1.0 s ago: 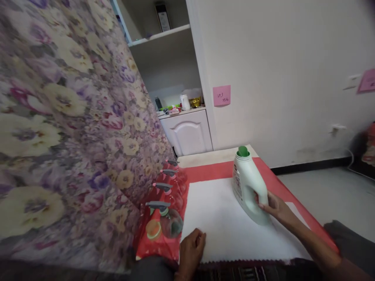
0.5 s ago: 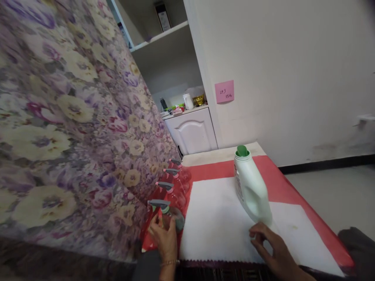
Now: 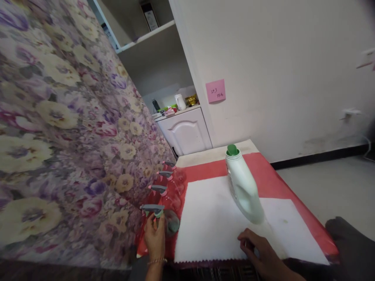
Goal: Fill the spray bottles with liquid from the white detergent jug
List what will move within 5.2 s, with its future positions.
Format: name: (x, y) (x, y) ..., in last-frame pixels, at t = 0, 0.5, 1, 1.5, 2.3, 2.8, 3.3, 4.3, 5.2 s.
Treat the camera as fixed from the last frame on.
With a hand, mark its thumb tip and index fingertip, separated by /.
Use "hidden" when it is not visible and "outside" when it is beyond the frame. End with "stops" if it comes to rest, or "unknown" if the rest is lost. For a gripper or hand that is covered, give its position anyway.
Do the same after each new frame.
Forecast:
green spray bottle: (195, 232) (229, 242) (240, 251) (240, 249) (238, 242) (240, 242) (240, 243) (239, 242) (229, 226)
grey and green spray head: (180, 211) (212, 213) (224, 214) (223, 214) (223, 212) (223, 213) (225, 217) (193, 207) (187, 215)
right hand: (243, 247)/(238, 243) (239, 273)/(233, 225) outside/(230, 225) (242, 277)/(232, 223) (240, 263)/(234, 218) (240, 264)/(235, 219) (243, 265)/(236, 221) (240, 264)/(237, 221) (229, 245)/(229, 211)

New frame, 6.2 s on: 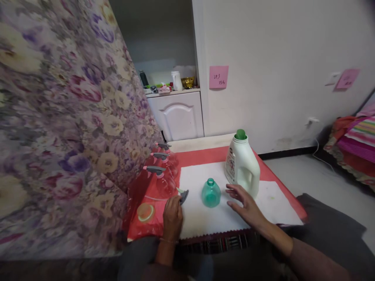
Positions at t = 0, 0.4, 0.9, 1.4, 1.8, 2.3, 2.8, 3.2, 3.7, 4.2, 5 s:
white detergent jug: (242, 166) (242, 166) (239, 169) (241, 166) (259, 185) stops
green spray bottle: (211, 194) (211, 194) (208, 191) (203, 191) (204, 193) stops
left hand: (178, 205)/(183, 198) (197, 200)/(194, 190) (209, 201)/(201, 183) (205, 201)/(198, 182) (205, 202)/(198, 183) (204, 202)/(199, 183) stops
right hand: (230, 201)/(227, 186) (261, 173)/(262, 167) (246, 173)/(248, 178) (247, 160)/(255, 171) (251, 169)/(254, 167) unknown

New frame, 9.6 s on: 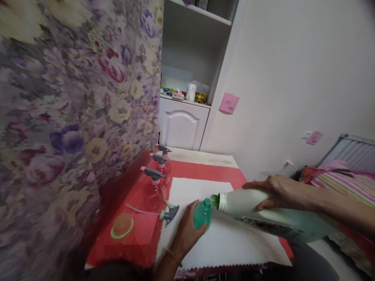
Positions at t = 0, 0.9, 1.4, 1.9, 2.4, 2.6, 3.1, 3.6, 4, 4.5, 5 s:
white detergent jug: (270, 212) (271, 213) (270, 213) (271, 213) (271, 213) (271, 213) (271, 218) (242, 190) (228, 177) (220, 175) (220, 175)

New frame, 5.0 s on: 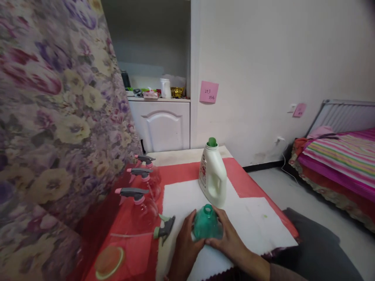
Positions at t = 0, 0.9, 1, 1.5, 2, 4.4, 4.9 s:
green spray bottle: (207, 223) (235, 224) (235, 223) (235, 222) (235, 222) hidden hidden
grey and green spray head: (166, 229) (168, 226) (168, 227) (174, 222) (190, 213) hidden hidden
left hand: (202, 240)/(197, 212) (156, 238)/(165, 227) (155, 239)/(164, 226) (162, 238)/(171, 223) (196, 225)/(189, 212) unknown
right hand: (206, 242)/(210, 208) (236, 238)/(237, 209) stops

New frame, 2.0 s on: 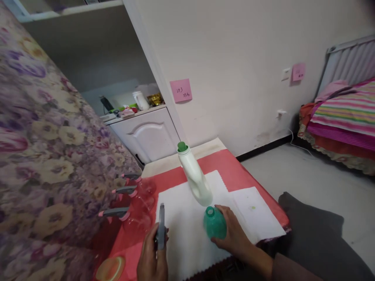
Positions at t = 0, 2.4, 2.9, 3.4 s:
grey and green spray head: (161, 227) hidden hidden (201, 207)

